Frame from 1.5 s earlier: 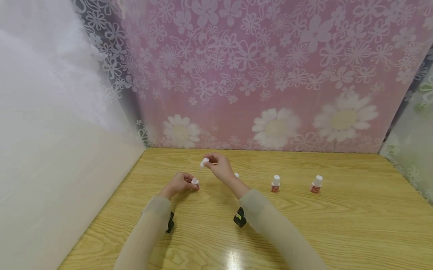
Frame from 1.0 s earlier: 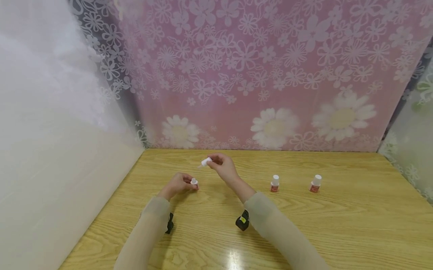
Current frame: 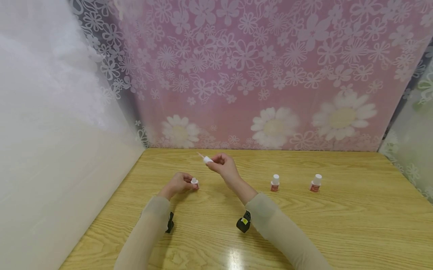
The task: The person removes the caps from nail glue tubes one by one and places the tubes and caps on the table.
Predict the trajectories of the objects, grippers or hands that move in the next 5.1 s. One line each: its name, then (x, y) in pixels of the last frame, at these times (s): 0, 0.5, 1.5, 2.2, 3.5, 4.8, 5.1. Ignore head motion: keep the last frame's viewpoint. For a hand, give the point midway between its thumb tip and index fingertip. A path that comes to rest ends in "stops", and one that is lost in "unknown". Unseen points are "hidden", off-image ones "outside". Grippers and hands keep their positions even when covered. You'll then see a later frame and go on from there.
white nail glue cap with brush: (208, 160) (207, 161) (202, 169) (202, 174) (202, 183) stops
right hand: (214, 162) (214, 163) (206, 170) (206, 176) (206, 184) stops

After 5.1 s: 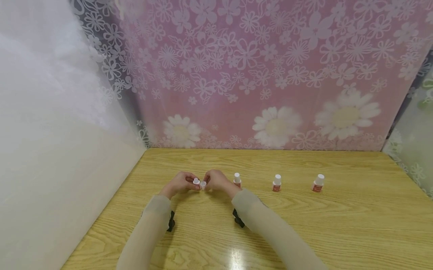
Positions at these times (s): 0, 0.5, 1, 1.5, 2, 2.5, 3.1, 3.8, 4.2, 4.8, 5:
left hand: (204, 185) (201, 171) (213, 168) (229, 170) (238, 175) (243, 179) (245, 182) stops
right hand: (209, 186) (212, 177) (219, 174) (235, 172) (244, 173) (242, 174) (240, 177) stops

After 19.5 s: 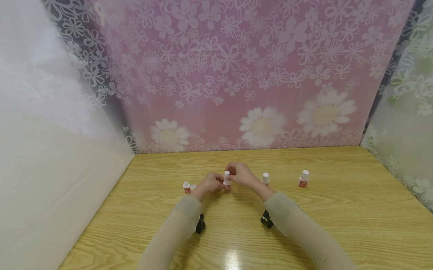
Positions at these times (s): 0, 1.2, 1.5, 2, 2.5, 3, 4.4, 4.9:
white nail glue cap with brush: (227, 173) (227, 166) (227, 167) (227, 167) (234, 160) (236, 160) (235, 161) (233, 167)
right hand: (230, 174) (229, 167) (230, 167) (230, 167) (237, 157) (240, 157) (241, 163) (237, 167)

